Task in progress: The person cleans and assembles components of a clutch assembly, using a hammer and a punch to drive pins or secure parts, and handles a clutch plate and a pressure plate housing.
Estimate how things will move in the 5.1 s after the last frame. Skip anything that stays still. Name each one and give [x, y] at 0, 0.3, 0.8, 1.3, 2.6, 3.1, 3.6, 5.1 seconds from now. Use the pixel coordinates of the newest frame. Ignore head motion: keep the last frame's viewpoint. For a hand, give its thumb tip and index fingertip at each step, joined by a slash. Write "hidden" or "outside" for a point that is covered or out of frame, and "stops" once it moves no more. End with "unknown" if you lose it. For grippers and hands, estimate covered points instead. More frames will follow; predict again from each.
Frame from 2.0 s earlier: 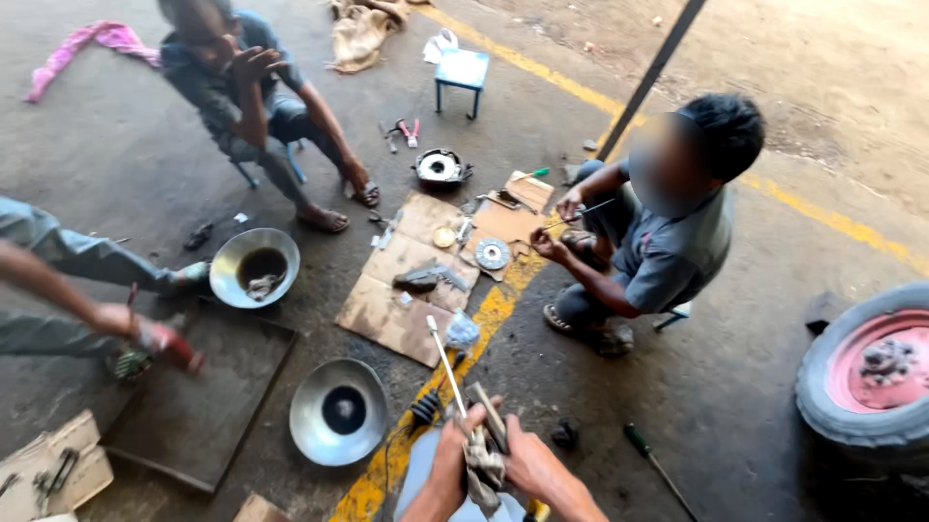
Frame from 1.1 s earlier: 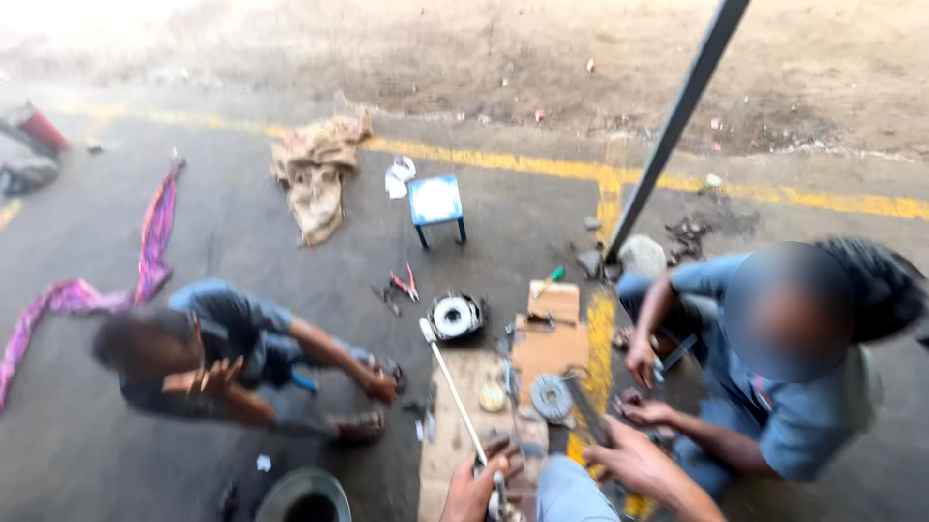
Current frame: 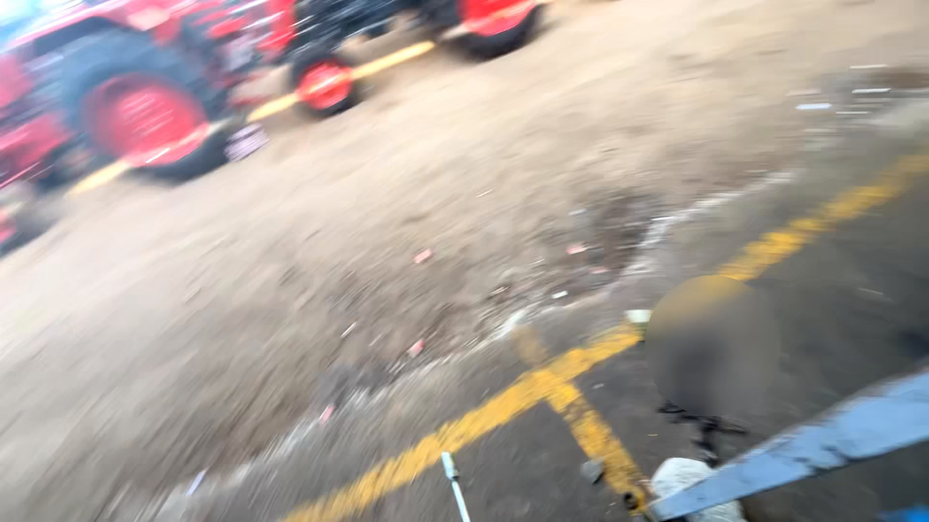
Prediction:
T-handle socket wrench: [460, 499] [427, 349] outside outside outside stops
metal hammer with yellow paint: outside [527, 499] outside outside outside stops
left hand: [431, 457]/[434, 443] [482, 374]/[487, 370] [506, 519]/[520, 512] outside outside outside outside outside

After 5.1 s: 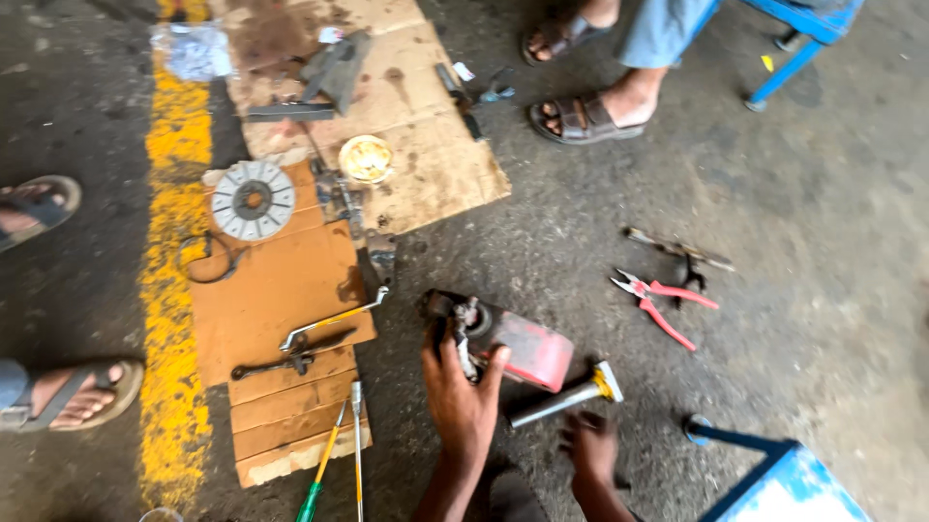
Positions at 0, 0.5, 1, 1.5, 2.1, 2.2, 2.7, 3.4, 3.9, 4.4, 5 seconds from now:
metal hammer with yellow paint: [572, 396] [599, 398] [550, 320] [222, 402] hidden hidden hidden [606, 126] [577, 248] [515, 215] [549, 235]
red cast-metal clutch housing: [501, 342] [491, 348] [500, 353] [447, 350] [582, 419] [568, 432] [696, 389] [489, 345] [482, 340] stops
grease-stained white rag: [464, 344] [458, 344] [445, 354] [414, 377] outside outside [824, 375] [544, 439] [491, 451] stops
left hand: [506, 351]/[451, 321] [498, 362]/[445, 328] [468, 380]/[450, 340] [207, 403]/[229, 366] [657, 458]/[510, 395] outside/[510, 422] [835, 507]/[579, 360] [598, 354]/[547, 350] [454, 322]/[408, 334] [460, 323]/[417, 332] [461, 336]/[420, 343]
right hand: [581, 403]/[583, 408] [589, 390]/[587, 399] [607, 317]/[608, 312] [410, 330]/[376, 304] [625, 348]/[472, 365] [615, 428]/[507, 457] [715, 168]/[595, 230] [483, 127]/[480, 147] [476, 286]/[474, 288] [463, 260]/[455, 263] [470, 270]/[466, 266]

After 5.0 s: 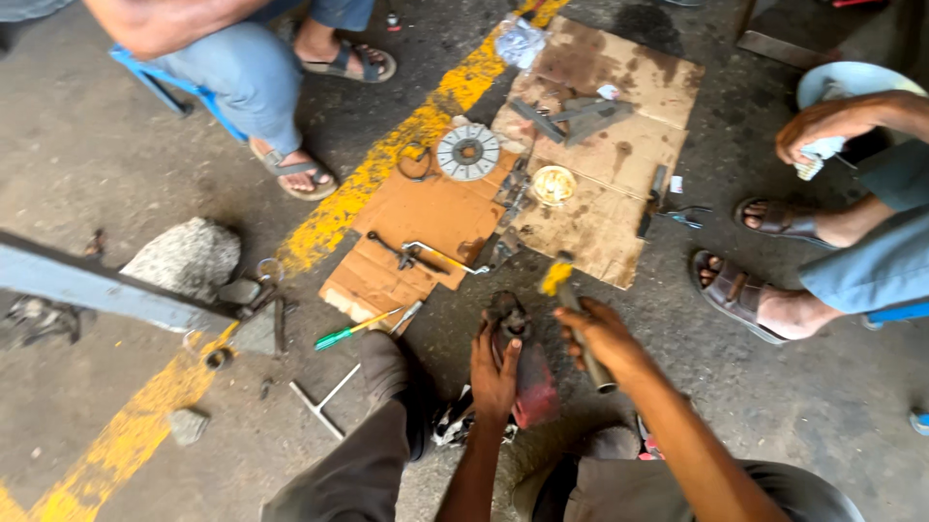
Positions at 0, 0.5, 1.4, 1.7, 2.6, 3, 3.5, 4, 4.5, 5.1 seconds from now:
T-handle socket wrench: [359, 367] [359, 367] [369, 358] [368, 346] [466, 272] [440, 277] [432, 260] [427, 252] [425, 257] [420, 269]
metal hammer with yellow paint: [575, 316] [650, 298] [595, 294] [586, 291] [599, 272] [631, 254] [589, 245] [591, 245] [577, 254] [586, 229]
grease-stained white rag: [459, 421] [464, 421] [486, 417] stops
left hand: [513, 346]/[489, 324] [474, 429]/[476, 410] [360, 383]/[355, 376] [361, 372]/[362, 363] [451, 293]/[446, 278] [479, 269]/[480, 247] [477, 283]/[455, 284] [474, 294]/[448, 297] [476, 298]/[451, 301] [477, 300]/[459, 298]
right hand: [555, 314]/[557, 311] [627, 294]/[625, 287] [577, 298]/[584, 294] [567, 293]/[577, 292] [587, 271]/[586, 256] [619, 263]/[618, 259] [573, 257]/[575, 240] [575, 262]/[582, 242] [571, 269]/[571, 242] [583, 246]/[579, 211]

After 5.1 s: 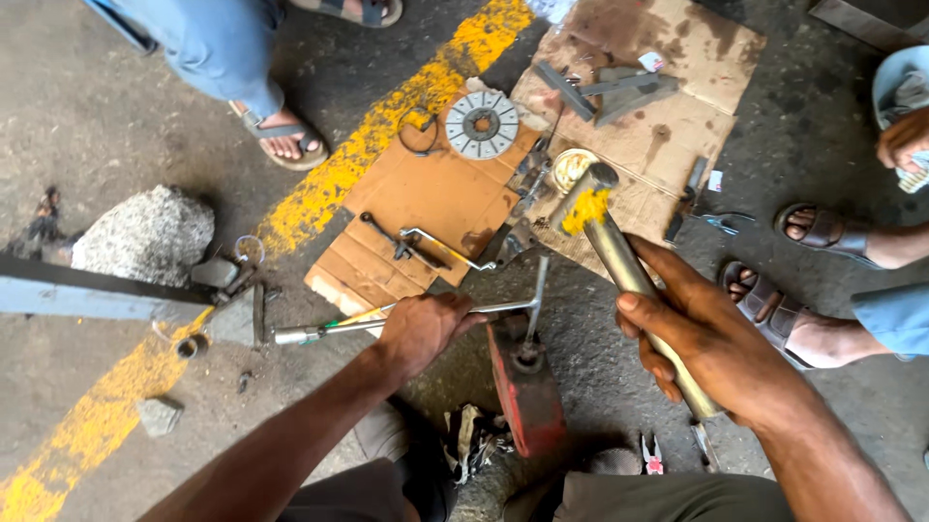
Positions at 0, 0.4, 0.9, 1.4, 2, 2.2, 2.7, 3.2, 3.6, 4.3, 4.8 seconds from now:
T-handle socket wrench: [414, 319] [412, 330] [415, 341] [422, 336] [415, 340] [427, 343] [431, 341] [433, 346] [408, 330] [406, 344] [415, 337]
metal hammer with yellow paint: [630, 278] [614, 294] [590, 294] [585, 275] [612, 326] [641, 360] [655, 388] [648, 382] [628, 394] [597, 318] [604, 368]
left hand: [479, 322]/[457, 313] [482, 329]/[459, 329] [483, 325]/[460, 333] [486, 324]/[464, 331] [490, 332]/[467, 335] [500, 338]/[480, 333] [504, 347]/[482, 336] [502, 349]/[481, 340] [477, 338]/[458, 328] [466, 346]/[450, 339] [476, 341]/[457, 337]
right hand: [626, 307]/[621, 247] [611, 312]/[611, 264] [579, 314]/[590, 265] [570, 267]/[578, 225] [601, 340]/[605, 285] [629, 371]/[638, 310] [650, 397]/[660, 333] [632, 403]/[643, 336] [617, 412]/[626, 343] [583, 385]/[602, 286] [599, 395]/[598, 320]

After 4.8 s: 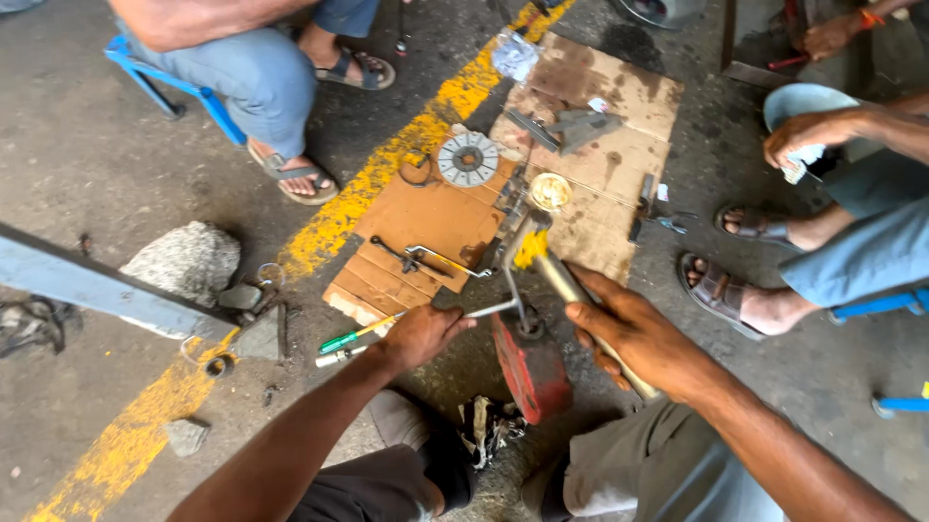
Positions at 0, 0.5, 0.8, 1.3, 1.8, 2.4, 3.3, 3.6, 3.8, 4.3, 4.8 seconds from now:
T-handle socket wrench: [421, 331] [443, 316] [440, 311] [446, 315] [443, 307] [445, 310] [445, 315] [446, 304] [436, 314] [417, 336] [420, 330]
metal hammer with yellow paint: [573, 297] [618, 281] [623, 274] [597, 213] [607, 247] [622, 270] [619, 259] [605, 261] [603, 252] [596, 283] [589, 290]
left hand: [473, 326]/[456, 330] [507, 306]/[489, 304] [503, 300]/[480, 308] [512, 303]/[487, 310] [508, 291]/[483, 304] [506, 305]/[487, 302] [503, 304]/[481, 309] [499, 293]/[479, 297] [497, 301]/[476, 304] [477, 330]/[454, 336] [477, 327]/[455, 330]
right hand: [571, 311]/[565, 269] [614, 286]/[613, 256] [616, 277]/[614, 251] [601, 232]/[602, 192] [604, 251]/[600, 225] [618, 274]/[614, 247] [620, 271]/[608, 240] [605, 266]/[599, 242] [598, 250]/[589, 244] [587, 295]/[594, 302] [582, 309]/[587, 308]

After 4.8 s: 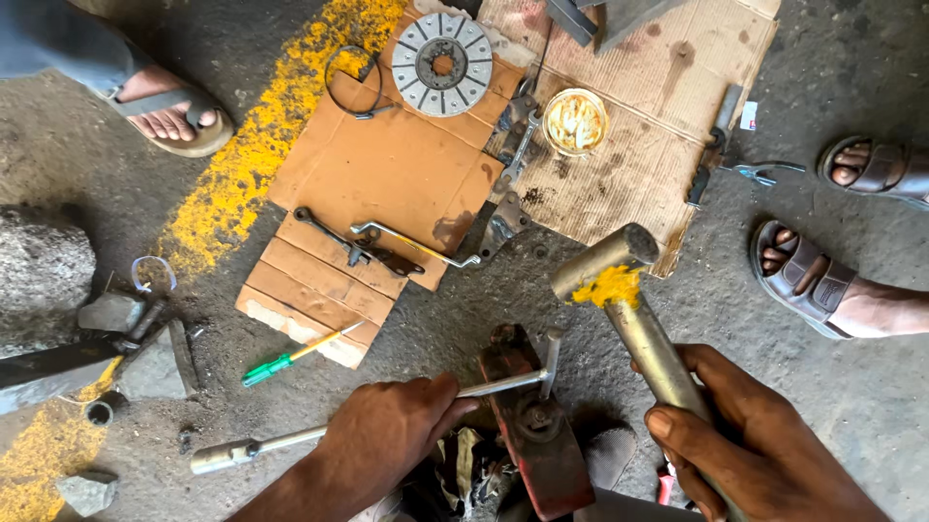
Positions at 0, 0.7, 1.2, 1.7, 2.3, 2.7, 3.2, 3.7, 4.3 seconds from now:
T-handle socket wrench: [377, 418] [381, 411] [395, 388] [366, 437] [371, 443] [372, 446] [368, 474] [372, 450] [373, 455]
metal hammer with yellow paint: [662, 365] [652, 362] [717, 353] [669, 382] [607, 390] [585, 404] [638, 507] [616, 521] outside
left hand: [470, 410]/[434, 408] [477, 397]/[443, 396] [485, 385]/[455, 377] [453, 411]/[419, 409] [456, 417]/[429, 414] [460, 427]/[437, 414] [454, 454]/[434, 444] [453, 436]/[433, 421] [453, 446]/[435, 427]
right hand: [652, 415]/[651, 388] [653, 408]/[652, 334] [717, 375]/[701, 290] [671, 416]/[654, 334] [587, 431]/[585, 321] [556, 438]/[558, 333] outside/[614, 403] outside/[605, 438] outside

